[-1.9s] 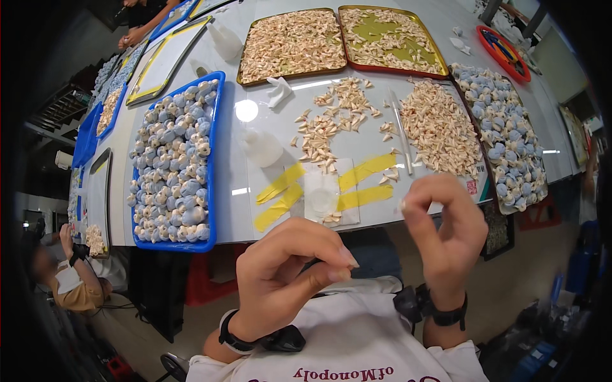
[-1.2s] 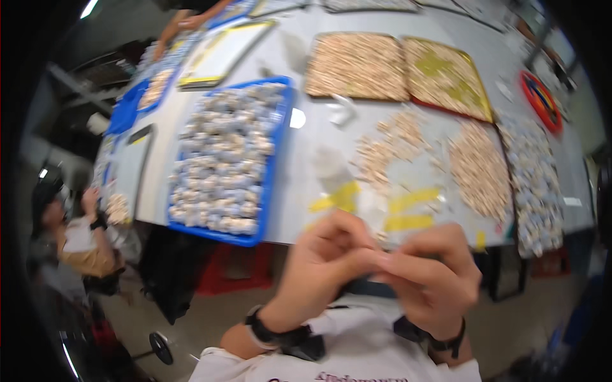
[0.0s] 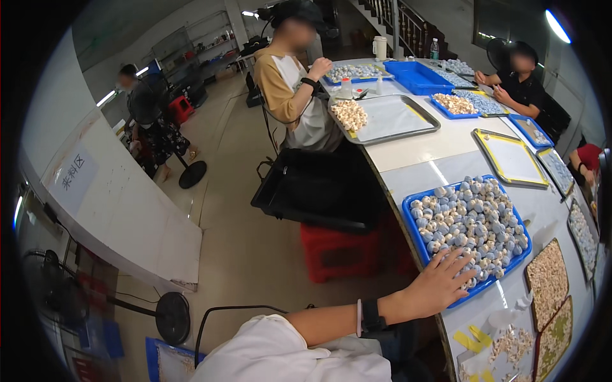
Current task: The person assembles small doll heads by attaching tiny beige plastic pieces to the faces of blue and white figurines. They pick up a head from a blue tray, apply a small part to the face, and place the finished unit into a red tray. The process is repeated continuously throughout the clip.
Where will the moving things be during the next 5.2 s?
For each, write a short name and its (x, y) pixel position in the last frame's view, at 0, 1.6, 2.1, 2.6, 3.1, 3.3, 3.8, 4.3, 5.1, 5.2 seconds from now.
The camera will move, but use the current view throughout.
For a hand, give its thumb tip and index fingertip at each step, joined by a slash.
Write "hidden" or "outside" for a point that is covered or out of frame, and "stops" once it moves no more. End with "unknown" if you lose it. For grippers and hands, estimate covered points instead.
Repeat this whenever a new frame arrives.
blue-haired doll head: hidden (474, 341) (478, 335) (466, 347) (475, 351) (475, 358) (465, 370) (473, 359) (472, 354) (472, 353)
tiny beige plastic ear: hidden outside outside (483, 372) (485, 374) (482, 372) (470, 372) hidden hidden hidden
left hand: (464, 295)/(474, 269) (472, 342)/(475, 334) (486, 332)/(478, 334) (465, 360)/(468, 347) (477, 361)/(477, 344) (470, 371)/(478, 351) outside/(472, 362) (470, 364)/(471, 348) (469, 365)/(474, 344) (470, 364)/(474, 343)
right hand: outside outside outside (481, 380)/(491, 372) (482, 378)/(490, 375) (477, 374)/(485, 374) (467, 379)/(479, 373) outside outside outside

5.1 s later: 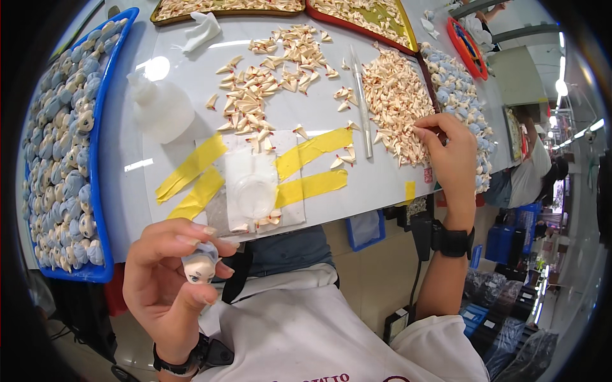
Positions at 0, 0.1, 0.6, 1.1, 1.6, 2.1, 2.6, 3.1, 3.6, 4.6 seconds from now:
blue-haired doll head: (200, 264) (196, 265) (186, 267) (194, 285) (190, 276) (239, 311) (272, 310) (484, 139) hidden hidden
tiny beige plastic ear: (415, 129) (418, 129) (439, 144) (326, 161) (278, 198) (259, 315) (289, 303) hidden hidden hidden
left hand: (218, 297)/(184, 237) (215, 298)/(183, 236) (200, 299)/(184, 245) (225, 317)/(193, 263) (206, 333)/(191, 252) (258, 327)/(223, 280) (300, 325)/(255, 281) (76, 237)/(50, 206) (49, 177)/(40, 150) (69, 240)/(58, 217)
right hand: (424, 132)/(425, 124) (427, 130)/(428, 125) (446, 143)/(444, 136) (339, 160)/(342, 145) (301, 187)/(291, 174) (258, 311)/(268, 306) (289, 299)/(304, 270) (483, 139)/(487, 129) (444, 131)/(444, 111) (424, 119)/(427, 116)

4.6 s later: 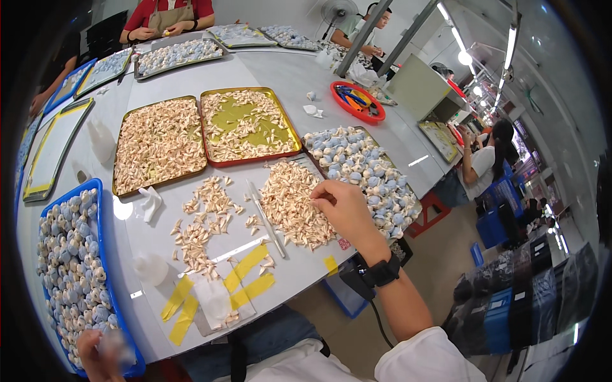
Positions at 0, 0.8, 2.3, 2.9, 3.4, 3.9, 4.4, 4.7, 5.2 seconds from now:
blue-haired doll head: (115, 349) (183, 356) (208, 360) (171, 352) (179, 351) (179, 354) (189, 360) (190, 354) (191, 352)
tiny beige plastic ear: hidden (221, 301) (214, 357) (173, 357) (172, 353) (170, 355) hidden hidden hidden
tiny beige plastic ear: hidden hidden hidden (243, 247) (288, 257) (282, 283) (242, 286) (229, 294) (221, 305)
left hand: (106, 348)/(95, 334) (200, 370)/(177, 346) (228, 369)/(196, 342) (190, 363)/(163, 337) (191, 364)/(171, 335) (194, 369)/(173, 343) (204, 380)/(179, 352) (203, 367)/(183, 342) (199, 360)/(184, 334)
right hand: (316, 202)/(318, 198) (235, 291)/(222, 289) (224, 338)/(215, 333) (250, 250)/(250, 243) (292, 262)/(292, 253) (278, 292)/(275, 270) (246, 290)/(245, 281) (237, 294)/(232, 290) (226, 310)/(226, 303)

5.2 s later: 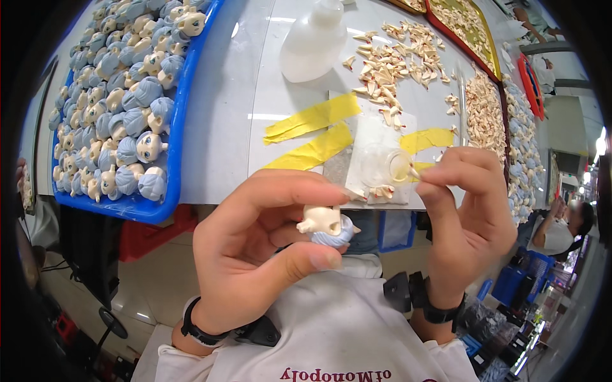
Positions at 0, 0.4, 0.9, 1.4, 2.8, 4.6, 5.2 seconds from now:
blue-haired doll head: (328, 227) (339, 248) (343, 239) hidden (428, 297) (445, 303) (533, 184)
tiny beige plastic ear: (414, 173) (355, 244) (372, 236) hidden hidden (456, 295) hidden
left hand: (359, 259)/(318, 184) (355, 311)/(327, 210) (367, 273)/(352, 210) (368, 229)/(384, 145) (421, 323)/(436, 293) (423, 298)/(467, 284) (364, 253)/(399, 214)
right hand: (414, 185)/(432, 176) (361, 245)/(378, 239) (386, 296)/(410, 198) (514, 188)/(516, 167) (440, 286)/(454, 278) (453, 328)/(468, 237) (530, 186)/(537, 174)

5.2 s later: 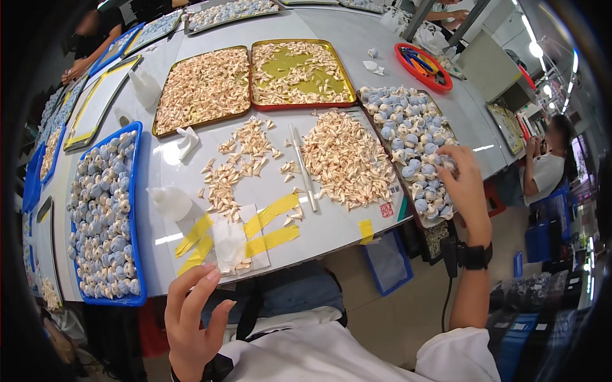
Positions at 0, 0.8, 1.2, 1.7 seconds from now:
blue-haired doll head: (447, 164) (424, 150) (431, 134) (437, 135)
left hand: (229, 302)/(215, 276) (104, 310)/(99, 294) (108, 315)/(106, 305) (117, 321)/(116, 310)
right hand: (444, 169)/(444, 152) (427, 156)/(426, 137) (430, 141)/(430, 128) (434, 145)/(433, 125)

